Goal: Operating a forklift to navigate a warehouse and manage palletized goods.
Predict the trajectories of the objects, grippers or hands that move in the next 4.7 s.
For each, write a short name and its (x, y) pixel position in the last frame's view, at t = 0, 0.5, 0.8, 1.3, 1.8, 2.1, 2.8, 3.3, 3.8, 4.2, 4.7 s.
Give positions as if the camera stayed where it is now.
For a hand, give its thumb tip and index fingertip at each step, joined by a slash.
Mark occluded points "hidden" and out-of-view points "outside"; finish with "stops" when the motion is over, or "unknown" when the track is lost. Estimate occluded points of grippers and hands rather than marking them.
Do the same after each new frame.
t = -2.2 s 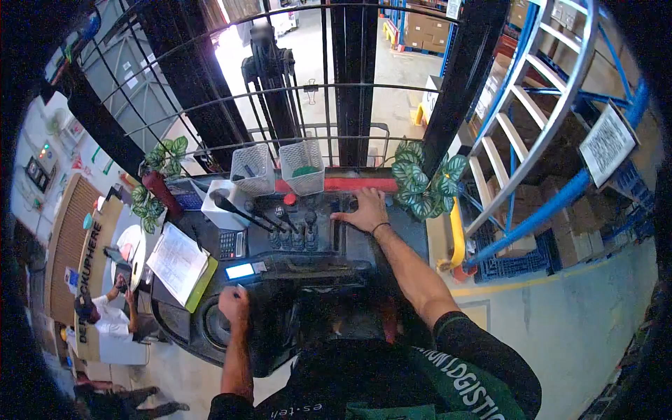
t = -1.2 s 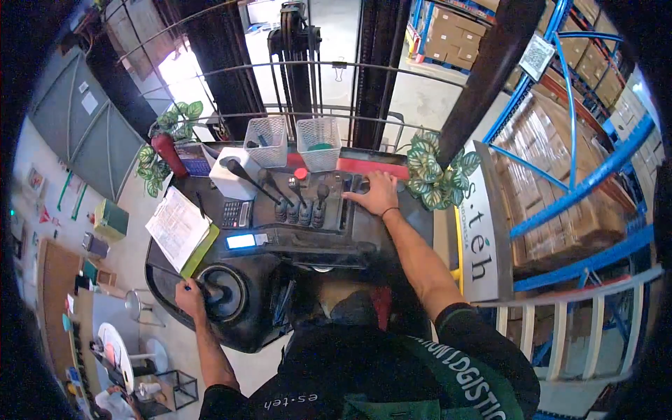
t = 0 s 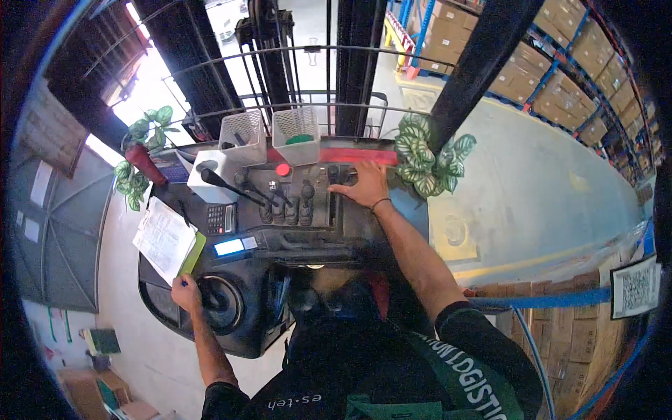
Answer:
black steering wheel with knob: (215, 304) (217, 307) (219, 309) (219, 305) (216, 305) (217, 303) (215, 302) (223, 295) (218, 298) (215, 261) (211, 187)
black forklift: (292, 241) (291, 242) (292, 245) (291, 241) (291, 241) (289, 241) (287, 242) (302, 231) (297, 228) (292, 207) (284, 160)
short black travel lever: (334, 175) (331, 177) (334, 183) (333, 179) (332, 180) (331, 178) (333, 178) (339, 168) (336, 167) (334, 157) (336, 129)
left hand: (183, 273)/(183, 279) (189, 274)/(188, 278) (188, 278)/(188, 285) (190, 272)/(191, 279) (183, 304)/(187, 312) (218, 324)/(221, 333) (186, 302)/(190, 313) (248, 275)/(245, 286) (183, 269)/(184, 278) (234, 232)/(231, 243) (217, 204)/(212, 210)
right hand: (331, 191)/(352, 165) (329, 191)/(352, 161) (332, 196)/(356, 167) (330, 193)/(352, 167) (330, 193)/(352, 168) (327, 192)/(349, 166) (329, 193)/(353, 166) (340, 182)/(361, 159) (335, 181)/(358, 152) (331, 169)/(358, 150) (327, 136)/(359, 125)

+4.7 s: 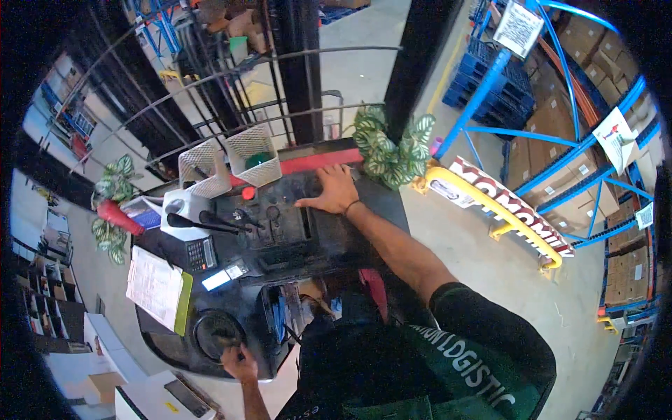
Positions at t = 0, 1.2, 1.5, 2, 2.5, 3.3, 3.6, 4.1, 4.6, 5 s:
black steering wheel with knob: (218, 336) (163, 250) (162, 264) (178, 288) (174, 287) (169, 283) (146, 256) stops
black forklift: (271, 261) (237, 223) (242, 228) (260, 238) (258, 241) (250, 241) (223, 232) stops
short black travel lever: (299, 193) (252, 181) (264, 186) (292, 186) (291, 187) (280, 193) (244, 193) (238, 196) (230, 218) (229, 221)
left hand: (240, 346)/(240, 354) (138, 245)/(139, 253) (182, 255)/(177, 263) (162, 241)/(164, 250) (180, 310)/(178, 316) (180, 246)/(176, 253) (165, 266)/(156, 272) (164, 253)/(156, 257) (130, 228)/(128, 235) (138, 268)/(137, 274)
right hand: (298, 208)/(317, 172) (242, 192)/(280, 166) (254, 198)/(289, 174) (284, 201)/(315, 166) (284, 201)/(312, 173) (272, 208)/(307, 177) (237, 205)/(271, 183) (230, 208)/(259, 185) (222, 226)/(251, 189) (220, 231)/(251, 190)

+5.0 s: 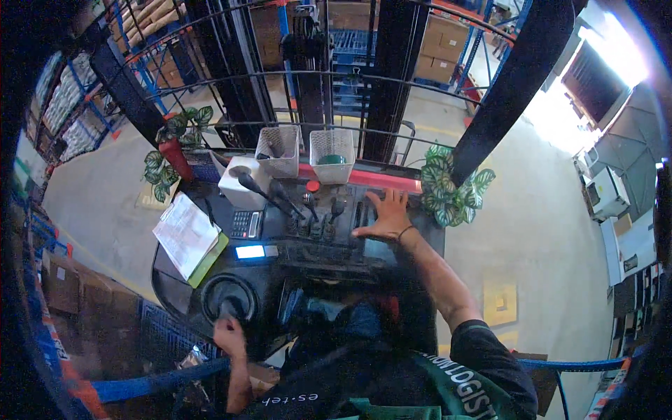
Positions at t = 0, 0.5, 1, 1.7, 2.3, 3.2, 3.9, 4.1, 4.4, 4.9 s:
short black travel lever: (359, 226) (354, 215) (354, 215) (356, 214) (357, 211) hidden hidden hidden hidden hidden
long black hydraulic lever: (264, 196) (264, 196) (264, 196) (250, 224) (256, 224) (267, 201) (286, 192) (288, 182) (293, 181) (297, 200)
black round-knob hydraulic lever: (337, 208) (337, 208) (337, 208) (337, 208) (337, 208) (350, 185) (355, 181) (352, 182) (354, 189) (350, 182)
left hand: (229, 317)/(228, 325) (204, 266)/(200, 274) (232, 238)/(229, 223) (225, 212)/(244, 223) (229, 210)/(243, 221) (259, 187)/(251, 177) (294, 188)/(254, 172) (296, 171)/(258, 155) (296, 166)/(261, 149) (310, 170)/(250, 145)
right hand: (355, 237)/(372, 193) (354, 229)/(363, 196) (358, 223)/(364, 199) (361, 218)/(366, 198) (361, 215)/(368, 197) (345, 189)/(346, 172) (354, 185)/(358, 184) (352, 190)/(356, 189) (352, 198)/(352, 189) (348, 188)/(352, 192)

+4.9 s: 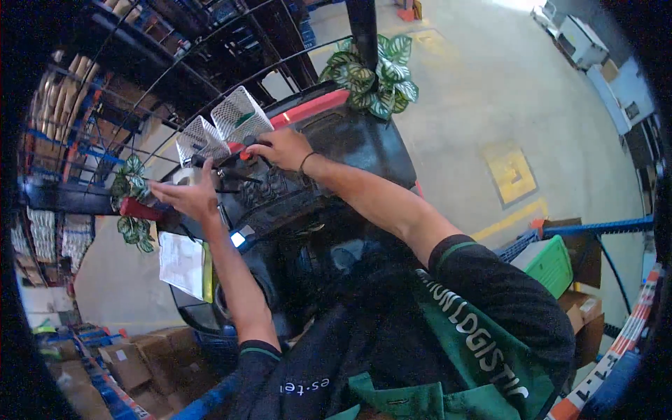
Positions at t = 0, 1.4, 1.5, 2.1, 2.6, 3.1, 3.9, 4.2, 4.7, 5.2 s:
black steering wheel with knob: (235, 297) (241, 298) (247, 306) (236, 298) (241, 301) stops
black forklift: (276, 215) (278, 219) (286, 227) (276, 221) stops
short black travel lever: hidden hidden hidden hidden (281, 147) (286, 159) (283, 158) (290, 158) (288, 144) (288, 151)
long black hydraulic lever: (215, 190) (189, 204) (189, 204) (189, 204) (189, 204) (189, 204) (189, 204) (189, 204) (200, 195) (206, 202)
black round-knob hydraulic lever: (251, 142) (257, 149) (267, 159) (251, 148) (257, 166) stops
left hand: (209, 157)/(150, 177) (215, 308)/(223, 314) (259, 307)/(263, 316) (247, 308)/(253, 317) (224, 318)/(230, 325) (220, 262)/(223, 272) (201, 287)/(201, 292) (204, 247)/(190, 244) (189, 187)/(167, 176) (202, 198)/(184, 177)
right hand: (248, 149)/(263, 148) (251, 166)/(256, 150) (259, 169)/(265, 155) (250, 160)/(260, 154) (281, 166)/(288, 128) (290, 167)/(288, 136) (292, 162)/(288, 138) (297, 161)/(294, 138) (292, 158)/(295, 131) (295, 157)/(295, 129)

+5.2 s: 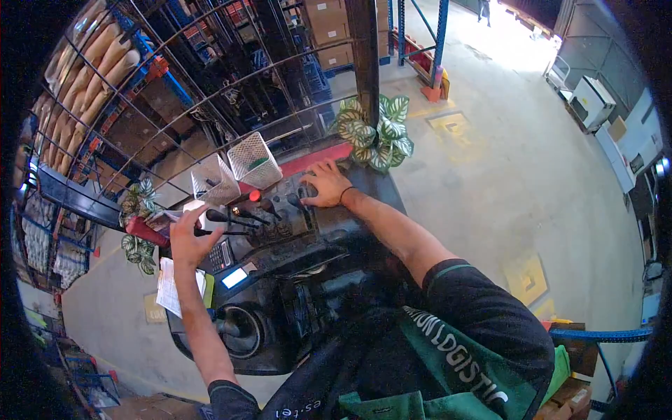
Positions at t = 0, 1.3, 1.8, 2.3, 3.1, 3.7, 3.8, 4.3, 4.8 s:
black steering wheel with knob: (237, 331) (237, 331) (237, 331) (242, 348) (241, 353) (237, 349) (246, 346) (236, 339) (238, 332)
black forklift: (281, 257) (281, 257) (281, 257) (283, 272) (283, 271) (282, 271) (286, 273) (283, 265) (284, 260)
long black hydraulic lever: (220, 233) (211, 251) (219, 238) stops
black round-knob hydraulic lever: (267, 206) (261, 216) (271, 234) (268, 251) (274, 266) (267, 251) (272, 255) (269, 247) (270, 237)
left hand: (218, 229)/(204, 207) (196, 244)/(190, 231) (210, 272)/(191, 262) (231, 332)/(219, 324) (246, 332)/(239, 328) (232, 314)/(229, 316) (212, 324)/(213, 327) (236, 297)/(232, 301) (241, 293)/(237, 297)
right hand: (302, 204)/(302, 179) (255, 222)/(253, 212) (262, 244)/(256, 231) (270, 262)/(261, 247) (273, 271)/(267, 258) (271, 258)/(262, 248) (275, 257)/(267, 247) (273, 254)/(263, 234) (278, 251)/(264, 226)

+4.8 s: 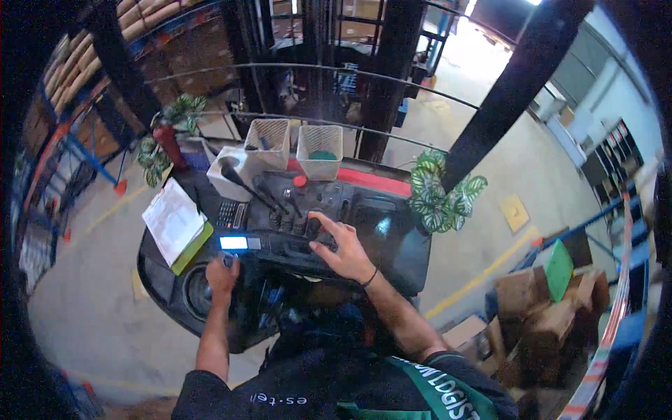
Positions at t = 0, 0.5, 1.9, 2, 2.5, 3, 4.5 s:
black steering wheel with knob: (208, 291) (203, 292) (192, 277) (204, 274) (204, 277) (199, 280) (216, 277)
black forklift: (290, 249) (282, 252) (278, 259) (294, 262) (293, 261) (288, 255) (312, 259)
short black travel lever: hidden hidden (345, 231) (363, 240) (367, 231) (355, 227) (382, 239)
black round-knob hydraulic lever: (314, 228) (281, 261) hidden hidden (288, 306) stops
left hand: (233, 257)/(227, 258) (215, 305)/(212, 310) (188, 288)/(187, 285) (188, 257)/(187, 255) (218, 310)/(213, 306) (216, 242)/(211, 242) (202, 243)/(198, 245)
right hand: (311, 246)/(312, 214) (303, 257)/(304, 224) (328, 241)/(361, 231) (338, 241)/(369, 232) (348, 240)/(373, 231) (342, 236)/(367, 223) (363, 247)/(398, 230)

